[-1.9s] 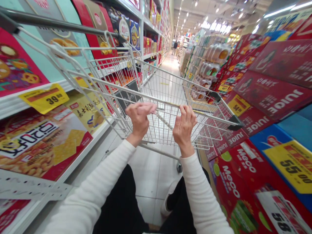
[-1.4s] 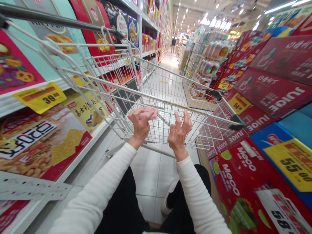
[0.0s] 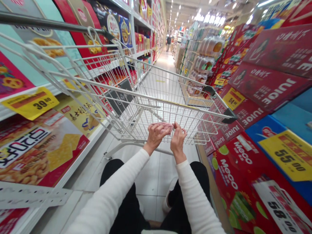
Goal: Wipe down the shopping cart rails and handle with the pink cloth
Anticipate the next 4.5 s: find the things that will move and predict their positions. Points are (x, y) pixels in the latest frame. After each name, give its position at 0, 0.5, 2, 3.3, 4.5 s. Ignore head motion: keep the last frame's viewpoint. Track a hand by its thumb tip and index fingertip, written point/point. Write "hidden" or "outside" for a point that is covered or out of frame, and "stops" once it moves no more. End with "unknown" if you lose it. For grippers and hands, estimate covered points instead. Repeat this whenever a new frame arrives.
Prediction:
pink cloth: (163, 128) (161, 126) (142, 130) (130, 113) (147, 110)
metal wire shopping cart: (154, 99) (155, 100) (152, 100) (146, 99) (148, 100)
left hand: (165, 130)/(169, 129) (162, 128)/(166, 126) (143, 132)/(145, 130) (129, 116)/(132, 113) (142, 111)/(149, 106)
right hand: (178, 130)/(173, 123) (178, 132)/(173, 123) (160, 131)/(159, 124) (143, 117)/(142, 104) (157, 103)/(156, 103)

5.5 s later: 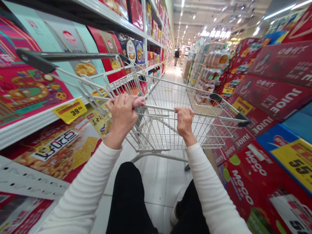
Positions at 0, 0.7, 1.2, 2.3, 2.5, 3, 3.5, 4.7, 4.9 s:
pink cloth: (137, 102) (180, 110) (139, 109) (147, 123) (133, 110) (138, 116) (147, 119) (152, 123) (157, 133)
metal wire shopping cart: (163, 109) (164, 108) (163, 110) (157, 112) (156, 112) (159, 113) (161, 111) (164, 114) (165, 113)
left hand: (135, 106)/(140, 100) (176, 111)/(177, 110) (135, 114)/(142, 105) (140, 126)/(146, 120) (135, 118)/(136, 111) (137, 120)/(139, 114) (148, 125)/(151, 119) (150, 127)/(154, 121) (156, 134)/(160, 129)
right hand: (181, 113)/(172, 111) (182, 116)/(184, 103) (180, 121)/(176, 109) (177, 122)/(173, 111) (177, 122)/(172, 113) (178, 122)/(172, 113) (175, 121)/(171, 112) (164, 137)/(165, 127) (164, 140)/(164, 131)

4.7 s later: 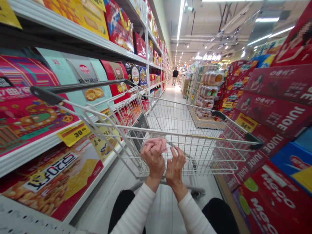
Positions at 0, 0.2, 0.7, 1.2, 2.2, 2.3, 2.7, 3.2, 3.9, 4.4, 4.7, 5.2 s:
pink cloth: (157, 145) (162, 155) (166, 156) (158, 154) (142, 153) (150, 163) (143, 154) (151, 173) (125, 164) (135, 159) (124, 161) (141, 166)
metal wire shopping cart: (170, 134) (170, 133) (171, 131) (171, 132) (168, 132) (168, 131) (168, 130) (167, 130) stops
left hand: (156, 149)/(160, 143) (162, 156)/(166, 151) (166, 157)/(170, 153) (156, 155)/(161, 149) (143, 154)/(144, 150) (151, 164)/(153, 160) (144, 158)/(145, 152) (151, 174)/(152, 170) (131, 167)/(128, 161) (136, 162)/(133, 156) (131, 165)/(127, 159) (143, 167)/(143, 163)
right hand: (170, 160)/(171, 148) (171, 162)/(170, 152) (174, 163)/(173, 154) (174, 163)/(173, 155) (163, 164)/(162, 156) (164, 164)/(162, 157) (165, 167)/(163, 159) (167, 169)/(165, 161) (167, 170)/(165, 161) (164, 168)/(163, 160) (164, 168)/(163, 160) (155, 172)/(155, 163)

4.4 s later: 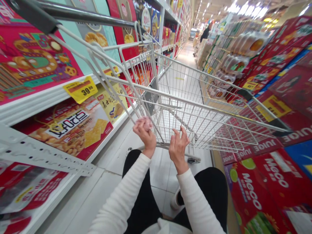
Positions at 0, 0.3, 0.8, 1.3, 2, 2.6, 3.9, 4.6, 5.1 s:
pink cloth: (144, 124) (134, 124) (148, 132) (153, 134) (152, 135) (150, 129) (106, 97) (117, 111) (115, 94)
metal wire shopping cart: (179, 103) (178, 101) (179, 102) (179, 100) (180, 102) (183, 107) (188, 106) (190, 108) (195, 108)
left hand: (146, 127)/(143, 121) (140, 129)/(137, 123) (151, 133)/(150, 130) (155, 134)/(156, 132) (150, 137)/(154, 134) (150, 130)/(156, 128) (118, 103)/(108, 89) (116, 113)/(117, 104) (110, 95)/(115, 83)
right hand: (174, 137)/(173, 130) (173, 137)/(173, 130) (164, 139)/(163, 131) (159, 130)/(159, 122) (163, 133)/(162, 127) (168, 140)/(166, 133) (163, 109)/(167, 96) (166, 111)/(170, 97) (167, 112)/(170, 97)

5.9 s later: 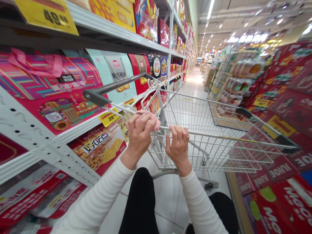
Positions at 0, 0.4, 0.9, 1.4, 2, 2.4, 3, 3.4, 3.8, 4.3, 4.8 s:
pink cloth: (151, 121) (116, 101) (149, 114) (123, 94) (119, 88) (124, 90) (145, 81) (158, 86) (178, 91) (192, 90) (212, 96)
metal wire shopping cart: (190, 132) (192, 132) (196, 131) (195, 127) (198, 123) (194, 122) (198, 122) (195, 118) (195, 118) (217, 112) (211, 112)
left hand: (150, 123)/(155, 119) (116, 105)/(120, 100) (149, 115)/(154, 115) (120, 102)/(130, 95) (123, 93)/(127, 89) (117, 91)/(133, 94) (144, 74)/(148, 84) (156, 73)/(165, 88) (186, 90)/(186, 95) (200, 89)/(200, 96) (220, 101)/(203, 106)
right hand: (169, 136)/(170, 126) (173, 135)/(173, 131) (175, 136)/(175, 129) (188, 130)/(186, 126) (162, 109)/(163, 111) (169, 113)/(172, 123) (194, 118)/(196, 126) (209, 115)/(208, 125) (231, 115)/(225, 126) (247, 102)/(230, 106) (243, 97)/(229, 119)

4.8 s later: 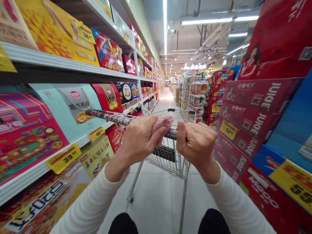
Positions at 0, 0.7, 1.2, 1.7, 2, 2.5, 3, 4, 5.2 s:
pink cloth: (163, 124) (157, 120) (177, 118) (176, 119) (142, 119) (164, 123) (159, 115) (177, 115) (125, 120)
metal wire shopping cart: (163, 140) (169, 137) (172, 135) (169, 135) (164, 136) (164, 136) (163, 135) (160, 135) (163, 135)
left hand: (167, 129)/(161, 132) (165, 115)/(164, 122) (184, 119)/(174, 118) (183, 129)/(174, 119) (146, 129)/(142, 119) (166, 128)/(164, 118) (164, 114)/(157, 117) (180, 119)/(173, 114) (132, 124)/(125, 122)
right hand: (179, 124)/(180, 141) (205, 122)/(196, 130) (220, 112)/(202, 124) (221, 112)/(205, 121) (223, 111)/(207, 119) (218, 107)/(203, 118) (221, 105)/(209, 116) (205, 105)/(207, 116) (210, 104)/(211, 114)

